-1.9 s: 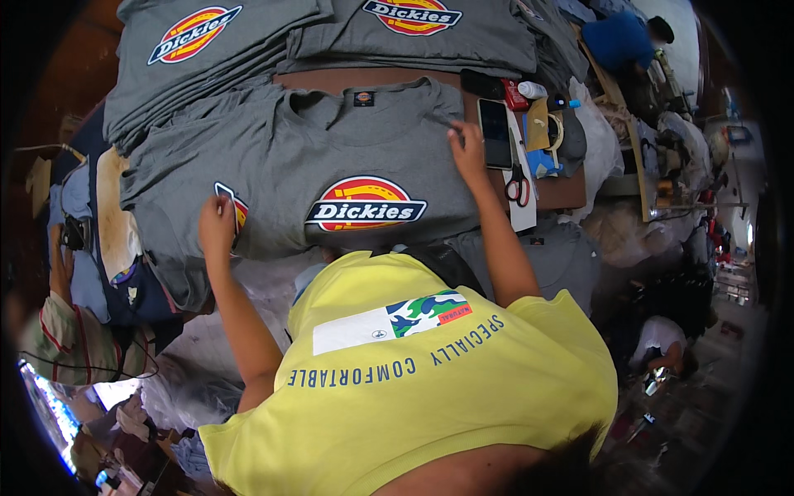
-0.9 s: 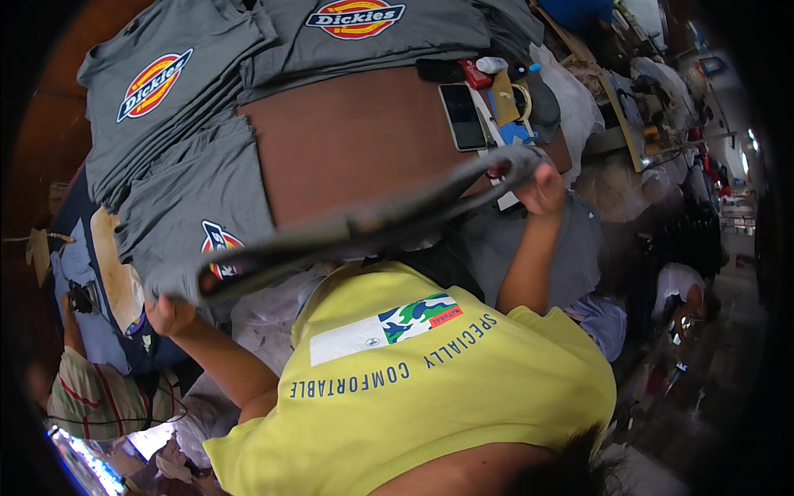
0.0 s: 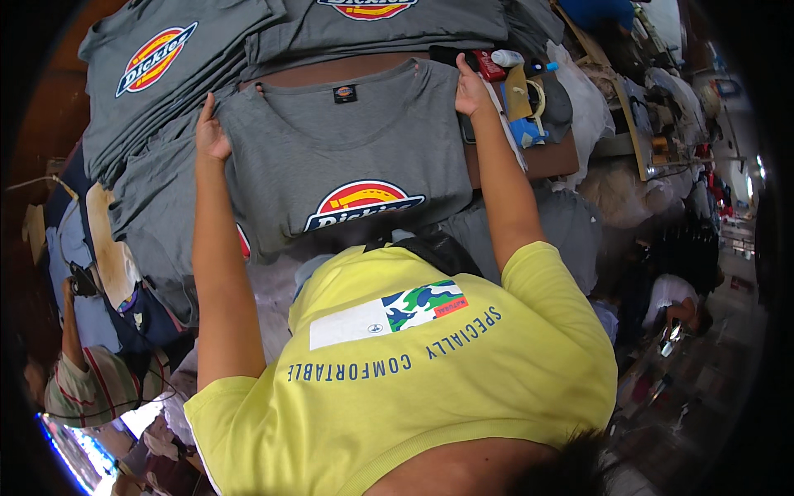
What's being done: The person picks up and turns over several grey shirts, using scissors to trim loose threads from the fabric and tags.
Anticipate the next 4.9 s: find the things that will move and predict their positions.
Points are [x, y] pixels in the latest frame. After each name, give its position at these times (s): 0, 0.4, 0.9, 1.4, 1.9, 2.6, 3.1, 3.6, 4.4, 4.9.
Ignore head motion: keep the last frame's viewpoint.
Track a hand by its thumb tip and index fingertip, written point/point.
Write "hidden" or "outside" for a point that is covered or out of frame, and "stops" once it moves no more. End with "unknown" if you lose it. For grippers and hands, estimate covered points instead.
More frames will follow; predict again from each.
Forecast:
left hand: [212, 93]/[250, 90] [221, 99]/[253, 99] [233, 111]/[220, 113] [256, 97]/[247, 97] [265, 91]/[249, 93] [331, 93]/[324, 88] [341, 95]/[336, 90] [339, 92]/[332, 79] stops
right hand: [462, 53]/[427, 65] [450, 52]/[416, 71] [437, 68]/[448, 62] [403, 64]/[412, 59] [403, 64]/[412, 59] [345, 99]/[352, 93] [354, 106]/[353, 101] [351, 100]/[351, 97] [349, 95]/[350, 97] [349, 94]/[347, 99]

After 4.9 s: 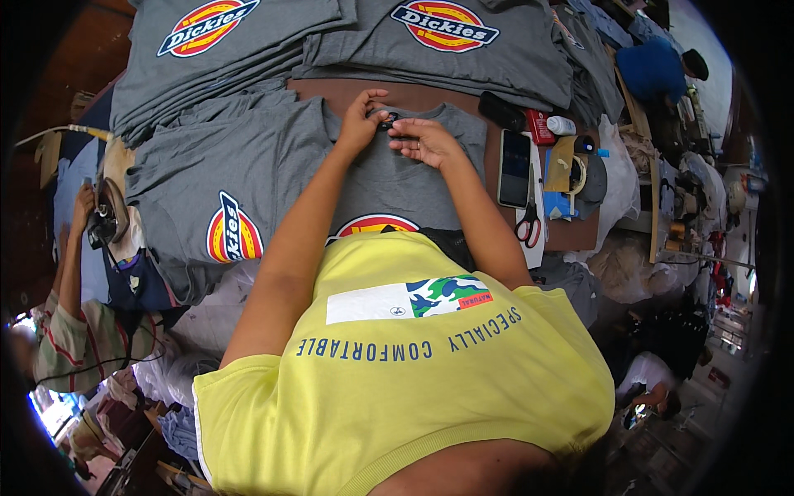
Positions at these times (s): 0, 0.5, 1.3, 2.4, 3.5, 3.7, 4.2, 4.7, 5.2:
grey Dickies T-shirt: [382, 190] [382, 189] [383, 188] [384, 191] [385, 189] [384, 190] [386, 188] [399, 193] [395, 187]
left hand: [385, 114]/[386, 95] [383, 112]/[380, 90] [380, 116]/[377, 96] [385, 116]/[376, 96] [327, 93]/[315, 84] [322, 102]/[304, 95] [342, 107]/[335, 104] [397, 164]/[400, 141] [376, 139]/[375, 117]
right hand: [398, 123]/[395, 126] [397, 119]/[390, 123] [387, 123]/[386, 131] [386, 125]/[384, 133] [460, 113]/[469, 105] [453, 117]/[460, 110] [447, 102]/[452, 96] [393, 116]/[403, 105] [420, 91]/[426, 88]

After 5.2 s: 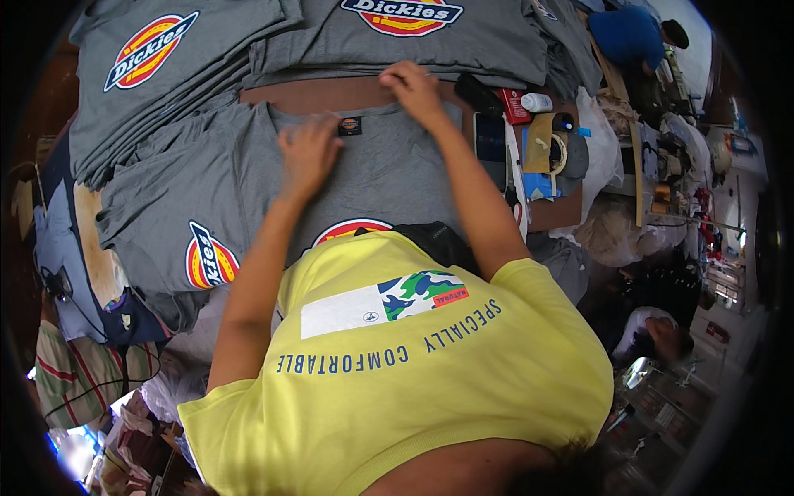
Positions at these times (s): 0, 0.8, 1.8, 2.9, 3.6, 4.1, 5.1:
grey Dickies T-shirt: [366, 188] [387, 190] [385, 205] stops
red and black scissors: [512, 192] [512, 192] [512, 192] [510, 197] [481, 195] [475, 182] [468, 176]
left hand: [339, 142]/[336, 119] [410, 131]/[407, 117] [414, 164]/[417, 125] [418, 163]/[419, 151] [411, 161]/[409, 158] [414, 167]/[412, 163] [416, 168]/[414, 166]
right hand: [382, 82]/[388, 79] [424, 128]/[427, 123] [430, 164]/[433, 154] [508, 210]/[520, 197] [499, 216]/[500, 191] [496, 199]/[491, 174] [489, 193]/[484, 167]

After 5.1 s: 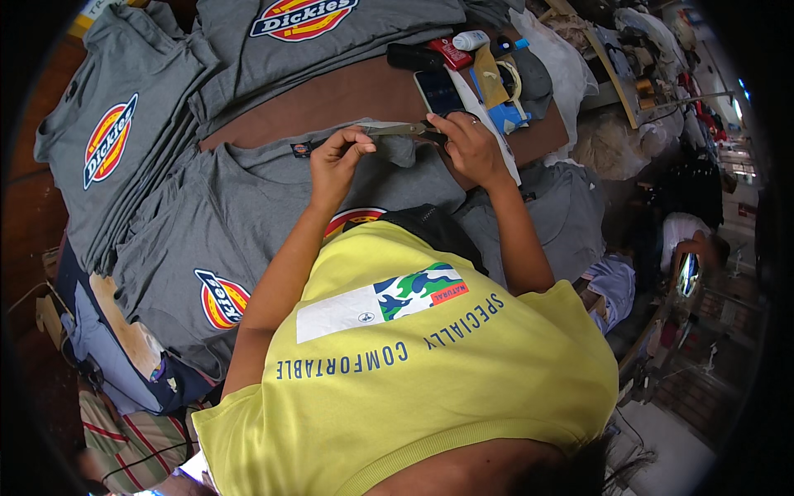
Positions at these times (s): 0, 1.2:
grey Dickies T-shirt: [357, 188] [336, 189]
red and black scissors: [417, 129] [497, 131]
left hand: [368, 143]/[366, 143] [230, 196]/[217, 183]
right hand: [452, 140]/[433, 116] [506, 152]/[510, 138]

